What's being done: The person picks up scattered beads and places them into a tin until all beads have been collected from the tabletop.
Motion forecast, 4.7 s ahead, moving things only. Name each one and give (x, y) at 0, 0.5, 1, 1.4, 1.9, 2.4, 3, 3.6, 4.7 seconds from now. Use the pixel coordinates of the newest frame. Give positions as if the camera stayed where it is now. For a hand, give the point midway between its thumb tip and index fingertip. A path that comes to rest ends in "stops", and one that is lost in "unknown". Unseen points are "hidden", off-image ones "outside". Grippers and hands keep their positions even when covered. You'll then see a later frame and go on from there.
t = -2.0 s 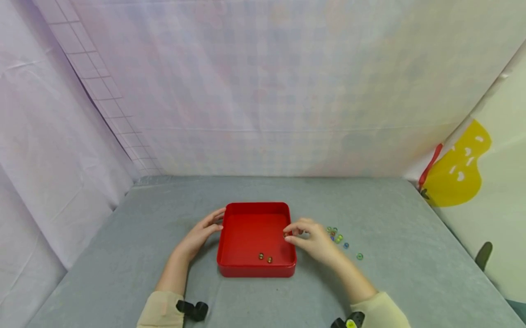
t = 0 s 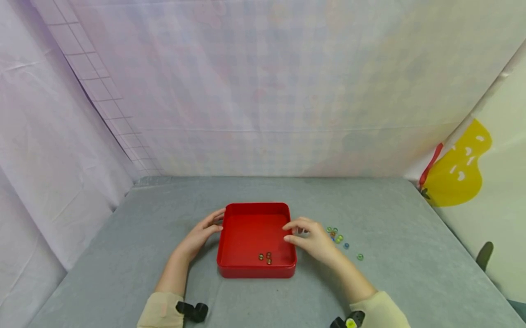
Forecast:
right hand: (291, 232) (305, 224) (319, 218) (329, 216) (337, 216) (342, 219) (343, 223) (341, 226) (340, 227)

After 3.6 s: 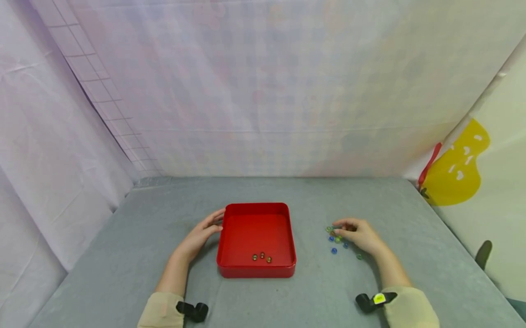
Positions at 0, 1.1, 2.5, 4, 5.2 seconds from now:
green glass bead: (334, 229) (334, 228) (332, 221) (310, 220) (291, 230)
right hand: (340, 226) (339, 226) (337, 220) (316, 220) (298, 231)

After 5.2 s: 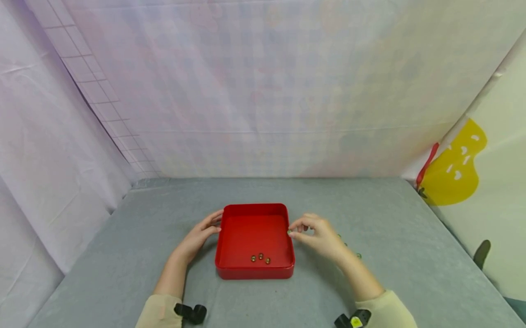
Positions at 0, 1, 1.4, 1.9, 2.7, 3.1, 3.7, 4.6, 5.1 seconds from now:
green glass bead: (289, 231) (278, 242) (278, 242) (274, 262) stops
right hand: (296, 231) (284, 242) (284, 242) (286, 239) (297, 231) (306, 225) (321, 219) (335, 220) (340, 223)

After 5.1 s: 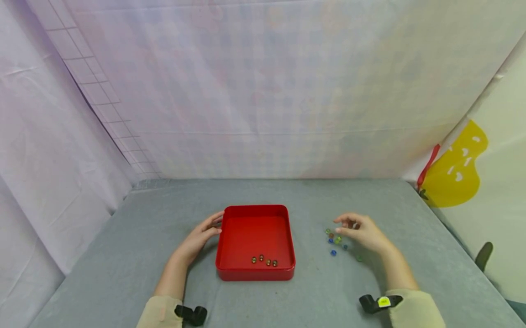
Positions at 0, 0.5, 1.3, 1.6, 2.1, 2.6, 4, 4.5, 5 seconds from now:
yellow-green glass bead: (339, 239) (339, 239) (339, 238) (339, 238) (338, 238) (338, 235) (327, 226) (321, 225) (311, 227)
right hand: (341, 224) (344, 229) (345, 235) (344, 235) (344, 234) (344, 233) (333, 225) (327, 224) (317, 226)

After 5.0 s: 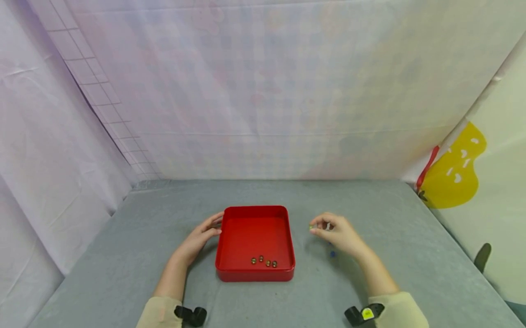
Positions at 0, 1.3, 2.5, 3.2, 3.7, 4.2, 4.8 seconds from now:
yellow-green glass bead: (311, 228) (284, 241) (278, 266) stops
right hand: (317, 227) (291, 240) (288, 243) (294, 239) (302, 233) (314, 229) (328, 224)

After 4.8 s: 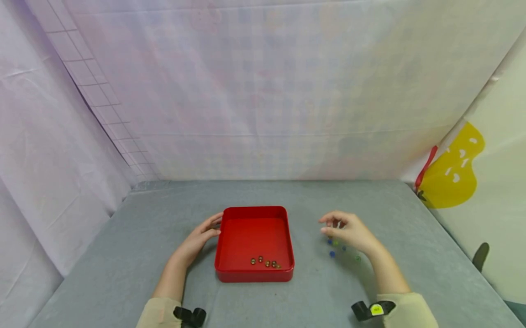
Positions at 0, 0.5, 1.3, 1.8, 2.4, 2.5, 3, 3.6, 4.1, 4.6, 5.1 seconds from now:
blue-green glass bead: (344, 249) (344, 249) (344, 249) (344, 249) (343, 247) (343, 247) (343, 247) (342, 245) (341, 239) (336, 234) (328, 228)
right hand: (327, 224) (336, 226) (345, 232) (348, 238) (348, 243) (348, 243) (347, 245) (347, 242) (346, 238) (341, 233) (334, 227)

